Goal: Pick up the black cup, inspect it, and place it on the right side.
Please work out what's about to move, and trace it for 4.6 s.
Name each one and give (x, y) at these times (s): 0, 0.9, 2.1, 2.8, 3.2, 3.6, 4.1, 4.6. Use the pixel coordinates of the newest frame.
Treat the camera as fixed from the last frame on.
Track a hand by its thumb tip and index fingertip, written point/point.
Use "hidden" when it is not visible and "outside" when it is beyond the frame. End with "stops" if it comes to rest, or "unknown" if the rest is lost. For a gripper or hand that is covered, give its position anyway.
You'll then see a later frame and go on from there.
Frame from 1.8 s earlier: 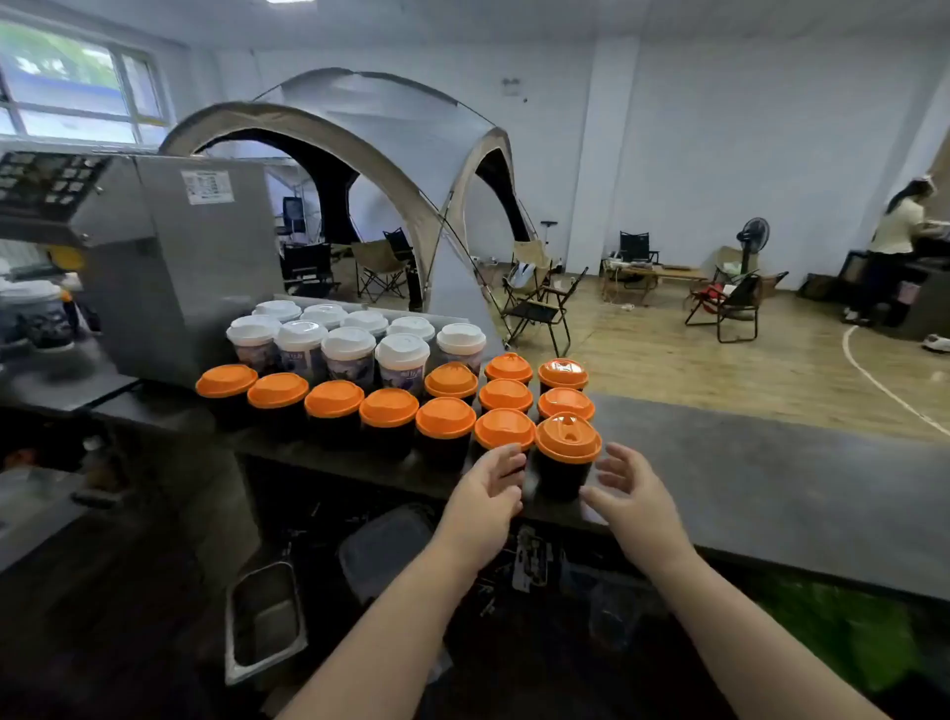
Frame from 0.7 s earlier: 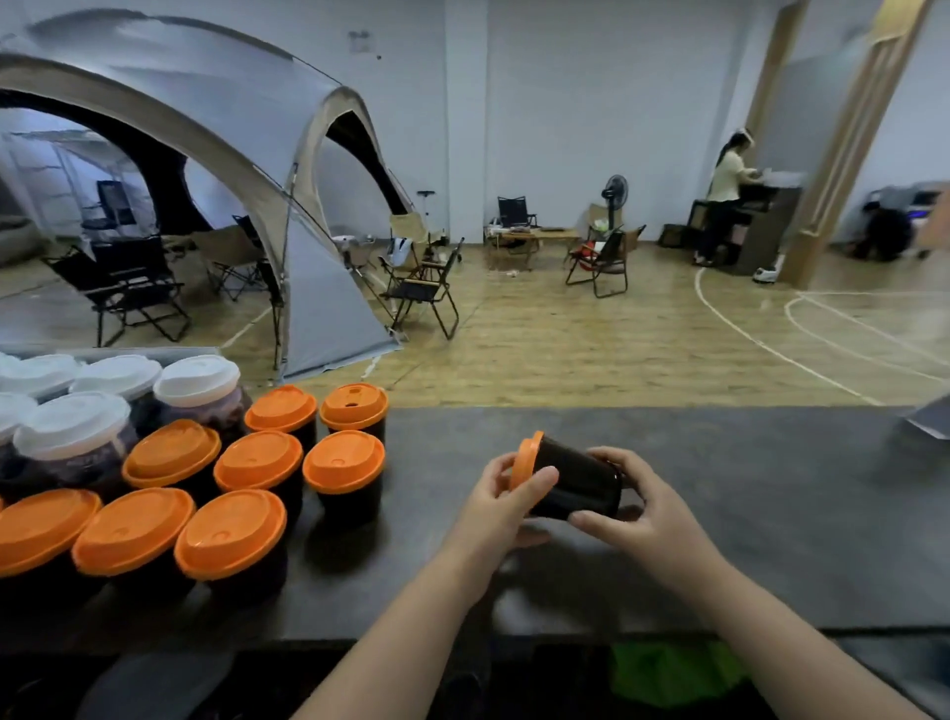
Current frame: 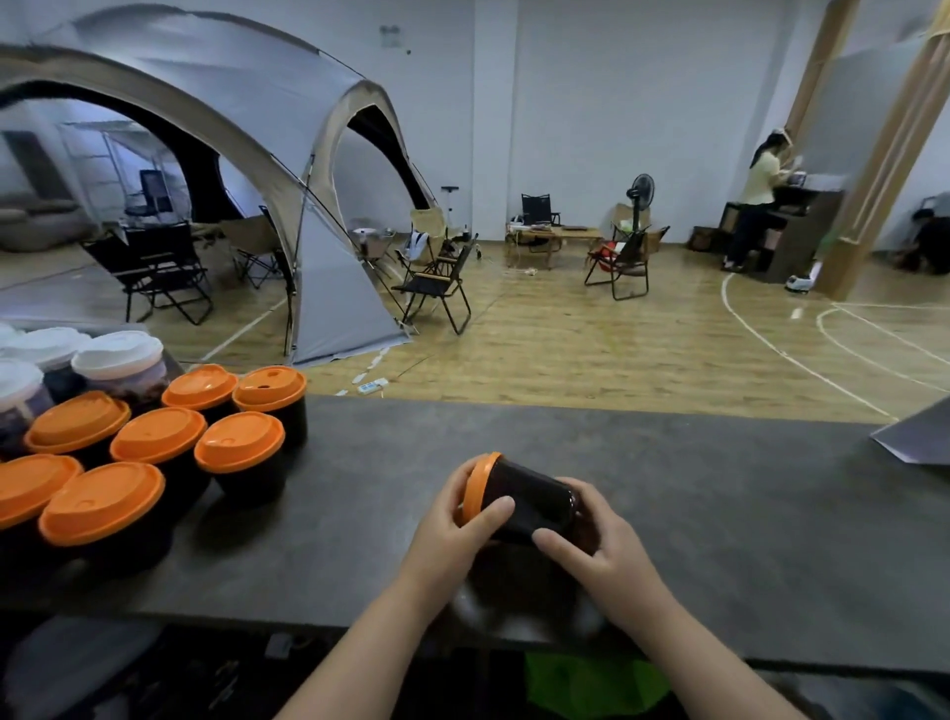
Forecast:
black cup with orange lid: (517, 499) (524, 503) (529, 477) (543, 485) (702, 483) outside outside outside
left hand: (513, 500)/(501, 462) (517, 488)/(507, 468) (495, 490)/(495, 466) (519, 520)/(498, 458) (635, 521)/(623, 467) outside outside outside
right hand: (536, 536)/(545, 486) (532, 549)/(547, 479) (558, 524)/(569, 462) (568, 519)/(575, 481) (690, 517)/(703, 482) outside outside outside

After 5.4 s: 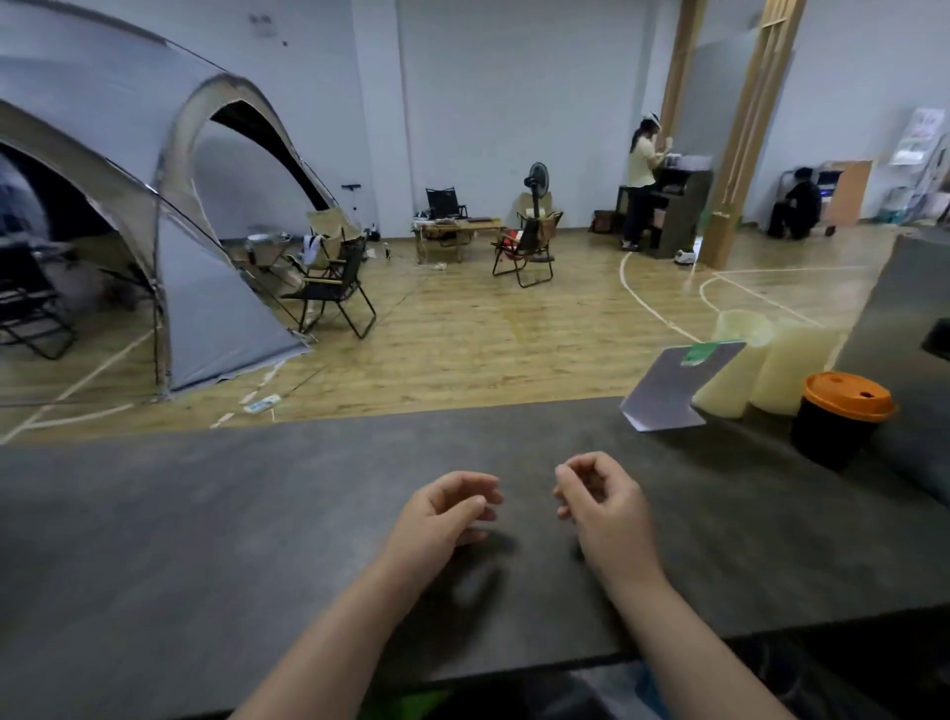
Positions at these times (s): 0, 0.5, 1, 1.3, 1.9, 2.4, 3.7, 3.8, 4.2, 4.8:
black cup with orange lid: outside outside outside outside outside outside outside outside outside (15, 534)
left hand: (479, 506)/(496, 491) outside outside outside outside outside outside outside outside outside
right hand: (560, 473)/(563, 483) (41, 539)/(28, 546) outside outside outside outside outside outside (9, 572)/(15, 538) outside/(43, 511)

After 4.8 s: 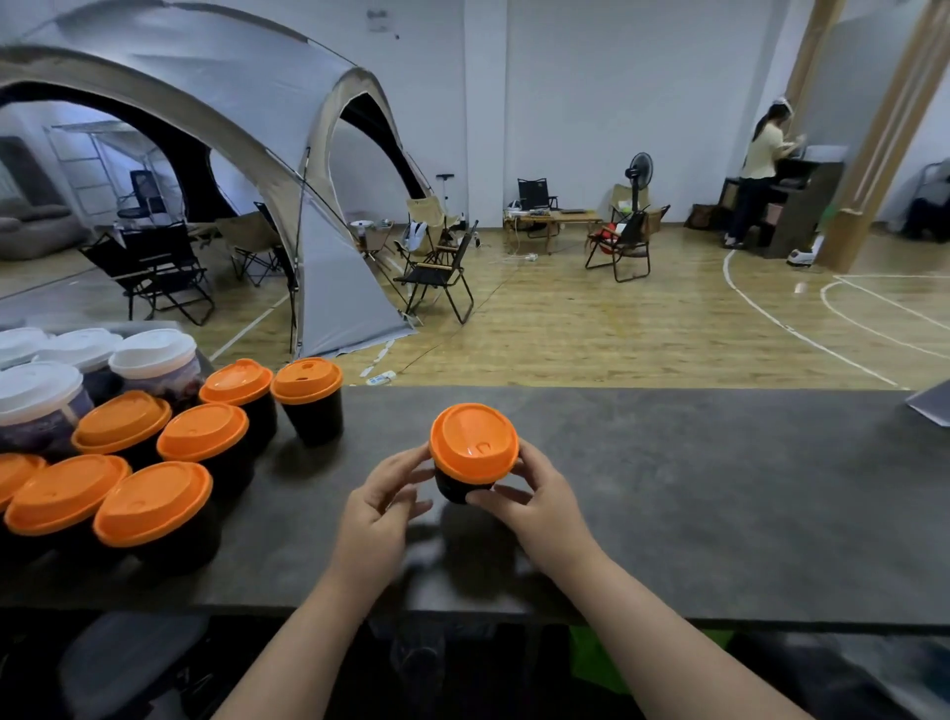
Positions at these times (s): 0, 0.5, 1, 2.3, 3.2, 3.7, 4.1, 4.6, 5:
black cup with orange lid: (473, 453) (923, 451) outside outside hidden hidden hidden hidden hidden
black cup with orange lid: (160, 517) (160, 517) (160, 517) (160, 517) (160, 517) (160, 517) (189, 512) (368, 463) (367, 470)
left hand: (411, 489)/(434, 444) (841, 484)/(883, 435) outside outside (637, 482)/(660, 470) (198, 569)/(208, 554) (164, 575)/(136, 520) (347, 448)/(352, 426) (366, 460)/(371, 432)
right hand: (469, 492)/(489, 437) (918, 492)/outside outside outside (741, 469)/(746, 467) (344, 493)/(332, 484) (220, 546)/(225, 473) (373, 489)/(389, 432) (367, 504)/(391, 452)

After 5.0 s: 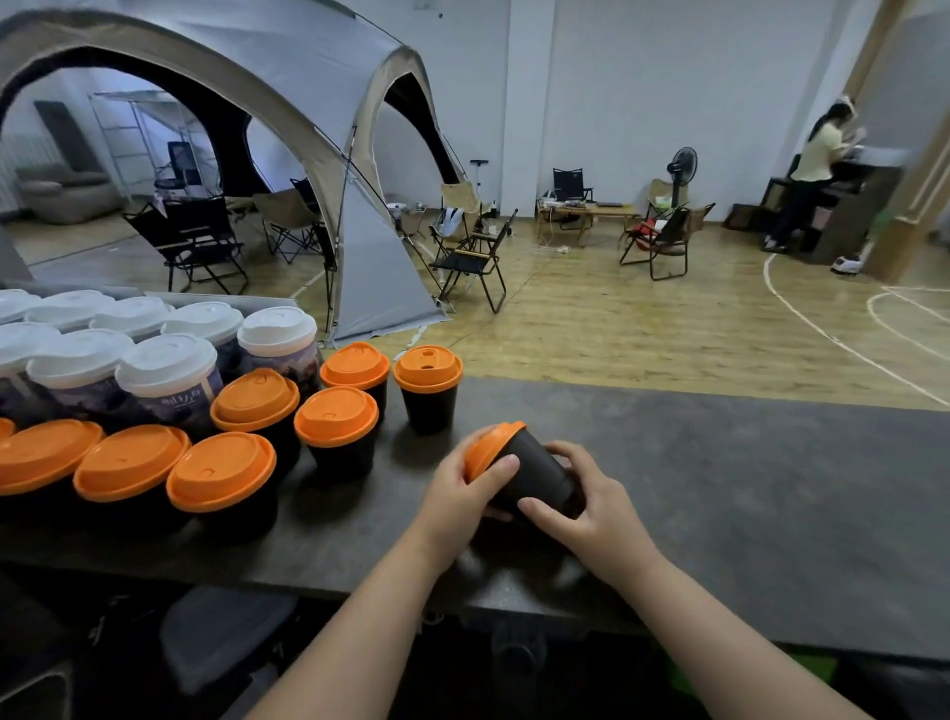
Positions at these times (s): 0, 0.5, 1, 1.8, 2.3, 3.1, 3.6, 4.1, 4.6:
black cup with orange lid: (521, 471) (526, 467) (520, 471) (522, 474) (534, 468) (545, 452) (538, 456) (551, 461) (934, 514)
left hand: (518, 459)/(510, 429) (519, 463)/(515, 431) (522, 466)/(512, 433) (520, 471)/(505, 429) (522, 470)/(503, 422) (510, 469)/(505, 426) (515, 496)/(502, 437) (523, 493)/(518, 446) (872, 538)/(861, 489)
right hand: (523, 506)/(537, 452) (524, 510)/(544, 447) (525, 508)/(546, 444) (523, 513)/(546, 452) (535, 513)/(559, 441) (559, 491)/(573, 422) (558, 490)/(569, 448) (561, 502)/(576, 439) (919, 561)/(932, 489)

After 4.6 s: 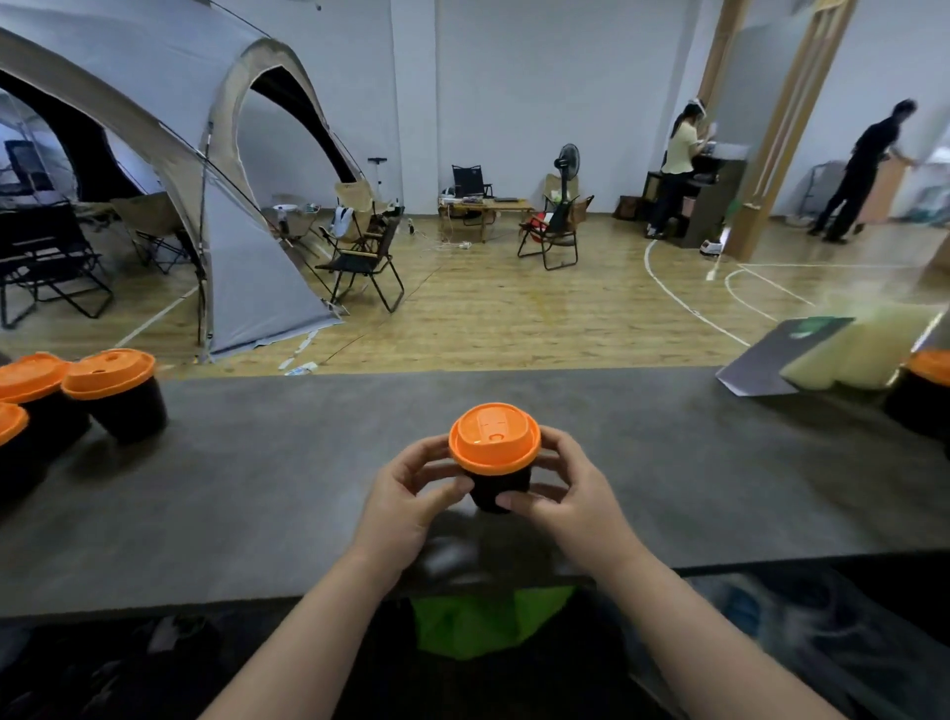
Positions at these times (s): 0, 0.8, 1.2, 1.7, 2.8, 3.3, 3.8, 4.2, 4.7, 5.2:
black cup with orange lid: (494, 454) outside outside outside hidden hidden hidden hidden hidden hidden
black cup with orange lid: (117, 393) (117, 393) (117, 393) (117, 393) (117, 393) (117, 393) (129, 392) (158, 405) (168, 429) (144, 448)
left hand: (470, 483)/(464, 441) outside outside outside (551, 451)/(570, 443) (131, 488)/(128, 460) (119, 452)/(93, 405) (126, 464)/(127, 413) (132, 459)/(143, 427) (112, 455)/(130, 416)
right hand: (500, 497)/(521, 433) outside outside outside (668, 457)/(670, 453) (270, 451)/(265, 443) (168, 452)/(170, 380) (165, 443)/(189, 389) (168, 460)/(197, 397) (154, 467)/(199, 418)

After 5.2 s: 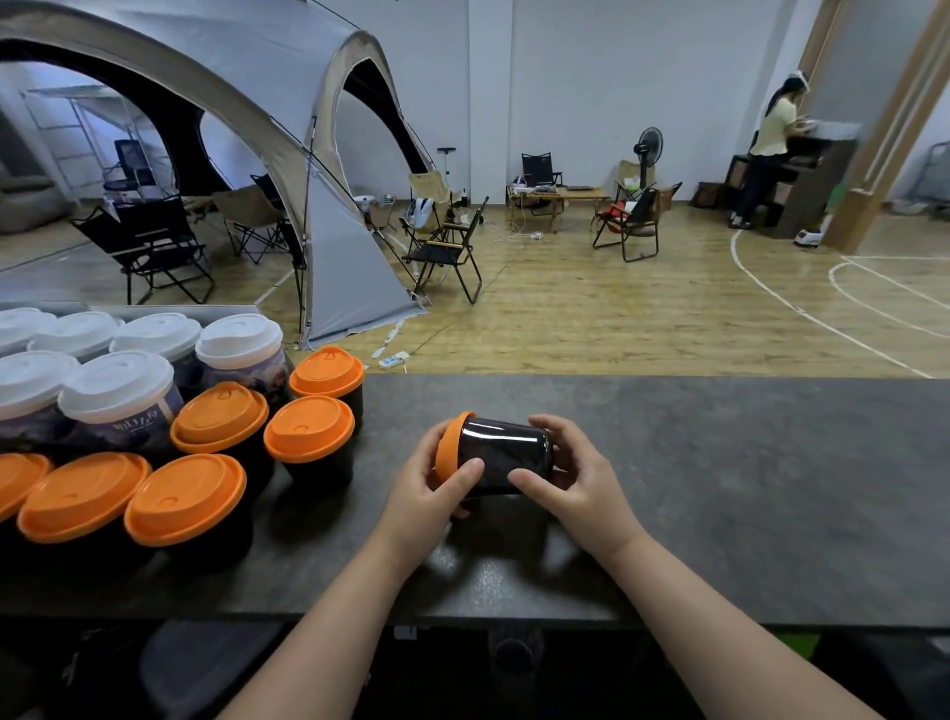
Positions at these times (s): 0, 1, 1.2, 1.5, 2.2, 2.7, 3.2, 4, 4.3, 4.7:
black cup with orange lid: (494, 453) (481, 456) (484, 449) (482, 449) (491, 462) (494, 442) (511, 438) outside outside outside
left hand: (482, 460)/(471, 418) (470, 454)/(452, 413) (469, 452)/(454, 409) (468, 454)/(448, 410) (451, 438)/(472, 446) (461, 456)/(454, 407) (487, 469)/(475, 424) outside outside outside
right hand: (512, 473)/(528, 422) (496, 500)/(508, 433) (498, 494)/(510, 427) (500, 495)/(514, 429) (496, 496)/(507, 444) (542, 461)/(526, 428) (531, 463)/(539, 425) outside outside outside

